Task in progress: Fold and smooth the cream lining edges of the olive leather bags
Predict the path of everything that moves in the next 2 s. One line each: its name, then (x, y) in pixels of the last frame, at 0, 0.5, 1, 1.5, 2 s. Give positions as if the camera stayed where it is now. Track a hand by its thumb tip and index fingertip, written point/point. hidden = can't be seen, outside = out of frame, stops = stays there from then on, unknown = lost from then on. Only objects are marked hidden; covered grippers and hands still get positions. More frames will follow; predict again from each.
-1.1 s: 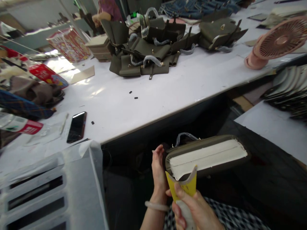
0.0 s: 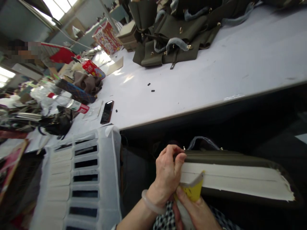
yellow scraper with wrapped handle: (187, 203) (218, 207) (221, 87) (213, 89) (217, 90)
olive leather bag with cream lining: (233, 178) (219, 185) (217, 181) (216, 175) (216, 180)
left hand: (184, 152)/(184, 146) (155, 150)/(159, 137) (169, 179)/(166, 160) (169, 177)/(166, 158) (168, 173)/(168, 157)
right hand: (176, 186)/(176, 216) (217, 185)/(203, 193) (208, 89)/(216, 77) (205, 91)/(207, 77) (269, 143)/(252, 142)

